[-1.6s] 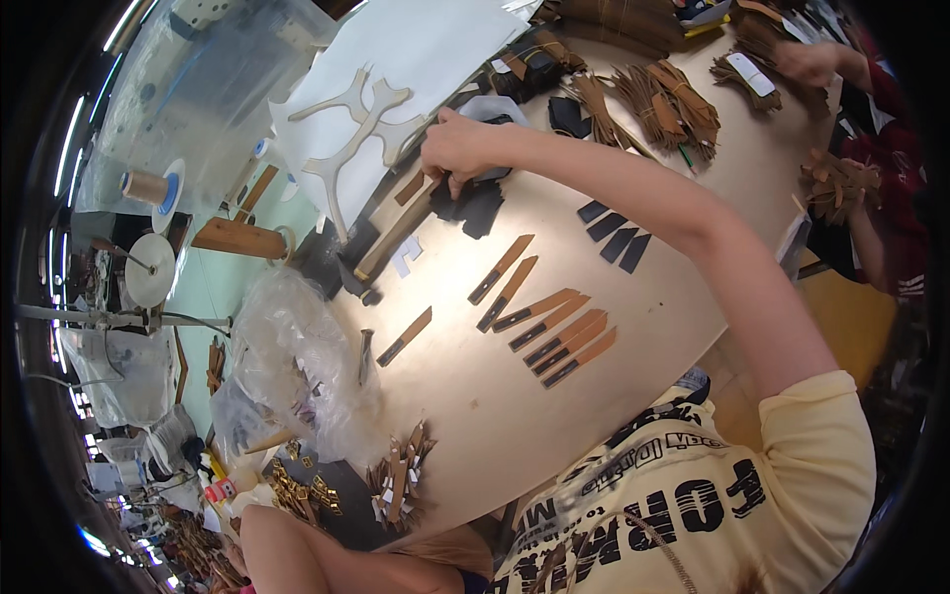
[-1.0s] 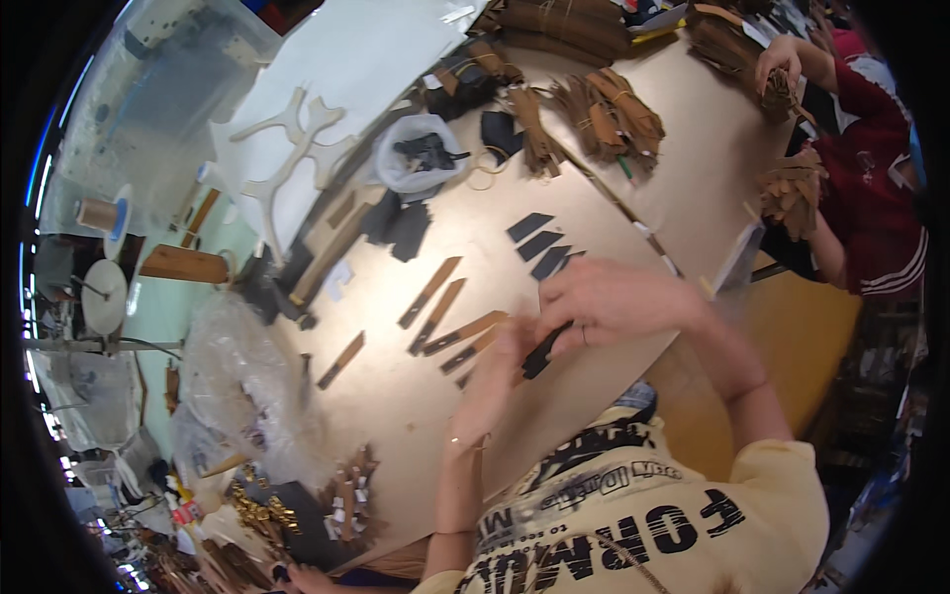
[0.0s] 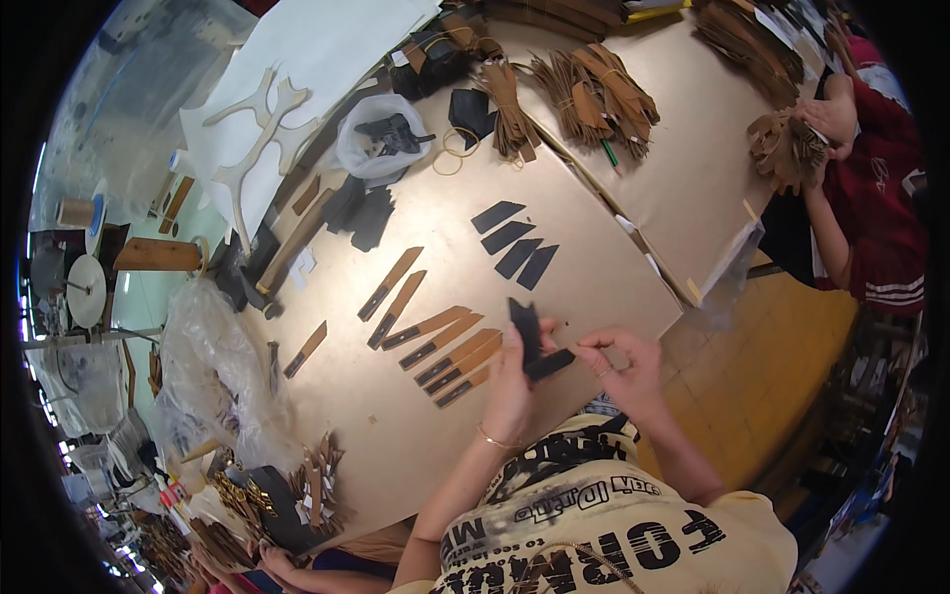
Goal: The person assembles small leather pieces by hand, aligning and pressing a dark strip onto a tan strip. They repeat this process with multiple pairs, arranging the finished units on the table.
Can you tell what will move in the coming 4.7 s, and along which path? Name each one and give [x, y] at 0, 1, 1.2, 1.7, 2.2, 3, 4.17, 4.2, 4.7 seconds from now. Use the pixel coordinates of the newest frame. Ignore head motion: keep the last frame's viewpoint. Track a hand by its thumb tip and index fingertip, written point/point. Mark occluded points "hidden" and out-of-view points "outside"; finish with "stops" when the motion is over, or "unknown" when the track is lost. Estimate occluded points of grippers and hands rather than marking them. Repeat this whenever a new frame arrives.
stack of black leather pieces: [525, 331] [548, 332] [476, 313] [550, 324] [546, 329] [502, 323] [561, 350] [560, 351] [461, 362]
black leather piece: [551, 364] [576, 324] [581, 316] [566, 290] stops
black leather piece: hidden hidden [589, 337] [595, 333] [595, 333] [573, 317] [579, 311] stops
left hand: [506, 324]/[549, 326] [534, 334]/[564, 340] [466, 318]/[491, 310] [538, 328]/[560, 317] [534, 335]/[556, 319] [487, 326]/[512, 315] [544, 352]/[574, 349] [545, 352]/[576, 350] [447, 371]/[450, 354]
right hand: [580, 351]/[579, 339] [576, 350]/[586, 330] [591, 319]/[598, 303] [579, 327]/[584, 298] [566, 334]/[572, 324] [574, 307]/[579, 300] [581, 355]/[589, 346] [585, 357]/[593, 350] [618, 346]/[630, 329]

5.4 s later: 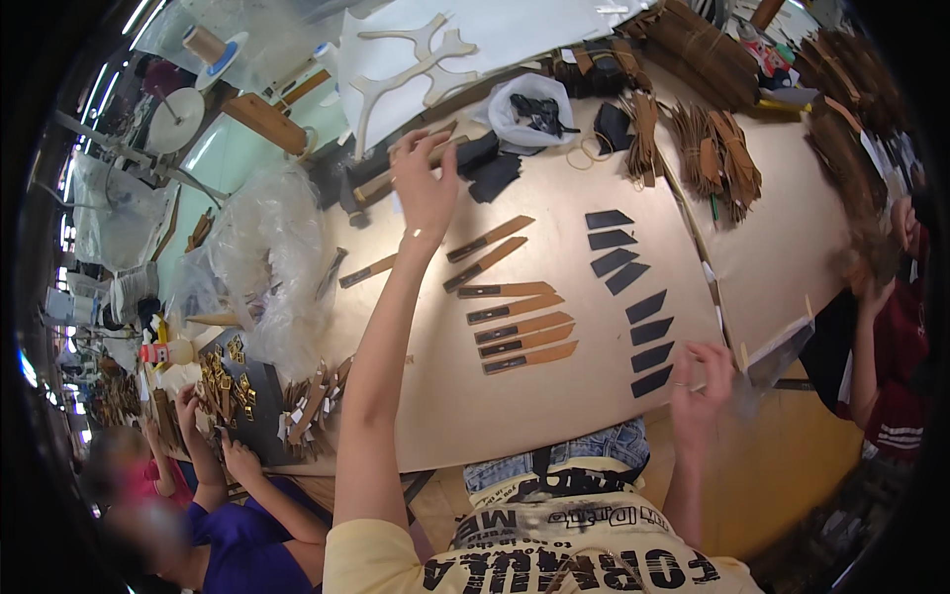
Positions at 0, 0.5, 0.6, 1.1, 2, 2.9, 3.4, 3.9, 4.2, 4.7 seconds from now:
tan leather strip: [530, 358] [531, 357] [532, 357] [548, 379] [616, 316] [614, 303] stops
left hand: [452, 149]/[444, 138] [517, 377]/[515, 355] [520, 371]/[520, 352] [523, 381]/[531, 372] [590, 335]/[588, 315] [598, 322]/[604, 311] [594, 333]/[605, 311] [596, 330]/[607, 310] [597, 336]/[604, 311] [596, 338]/[604, 312]
right hand: [683, 359]/[689, 348] [553, 368]/[545, 352] [556, 367]/[544, 352] [555, 389]/[560, 373] [645, 319]/[662, 274] [633, 303]/[638, 284] [634, 305]/[641, 288] [641, 287]/[647, 267] stops

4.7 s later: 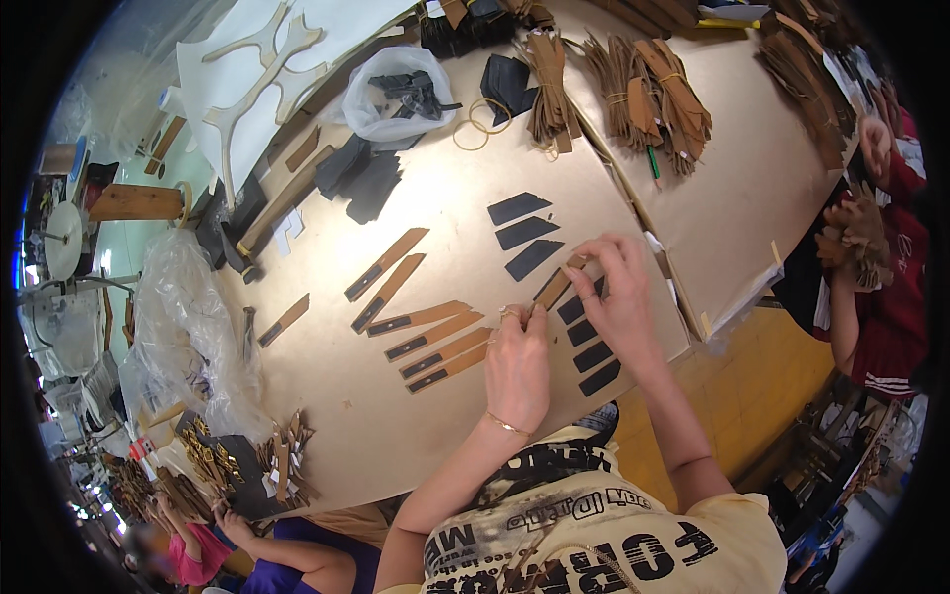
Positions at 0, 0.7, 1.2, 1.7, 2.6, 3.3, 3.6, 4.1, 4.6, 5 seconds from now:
tan leather strip: [549, 293] [559, 286] [559, 284] [552, 288] [558, 286] [558, 286] [561, 283] [532, 304] [542, 331] [292, 436]
left hand: [533, 336]/[536, 304] [527, 311]/[523, 287] [545, 313]/[538, 305] [534, 307]/[523, 298] [436, 305]/[443, 299] [526, 317]/[533, 299] [526, 318]/[527, 303] [446, 364]/[460, 339] [549, 329]/[531, 288] [302, 432]/[296, 421]
right hand: [575, 271]/[578, 256] [540, 324]/[541, 298] [566, 291]/[565, 281] [575, 277]/[573, 271] [573, 277]/[571, 270] [561, 283]/[560, 279] [547, 310]/[548, 295] [549, 304]/[559, 278] [583, 298]/[589, 281] [486, 581]/[479, 574]

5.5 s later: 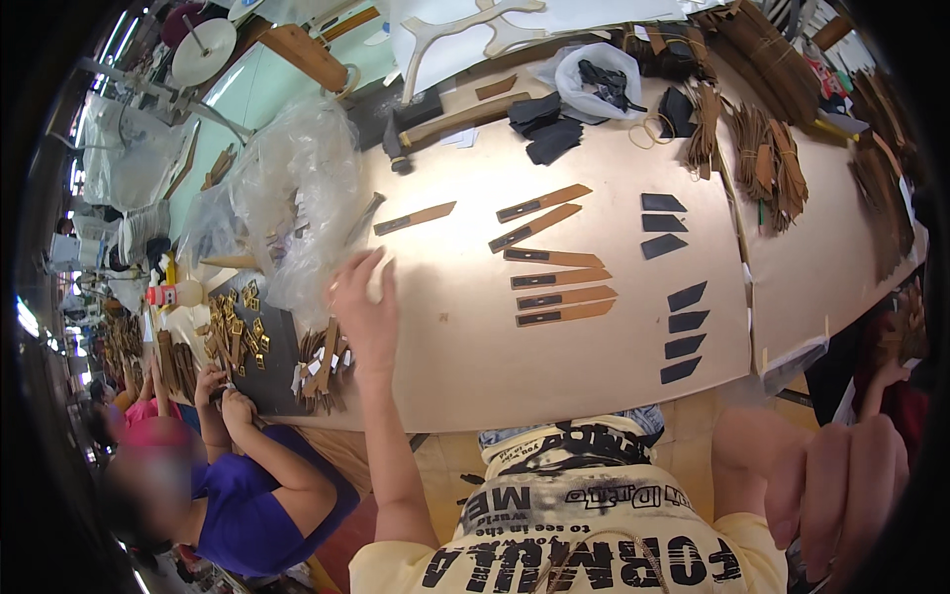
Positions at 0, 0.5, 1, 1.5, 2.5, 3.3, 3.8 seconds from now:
tan leather strip: [414, 218] [425, 211] [623, 323] [659, 311] [655, 273] stops
black leather piece: [663, 245] [663, 245] [659, 256] [669, 262] [658, 264] stops
left hand: [387, 271]/[376, 254] [423, 229]/[424, 216] [604, 328]/[617, 315] [644, 311]/[650, 269] [620, 299]/[642, 280] [616, 303]/[639, 280] [614, 313]/[641, 279]

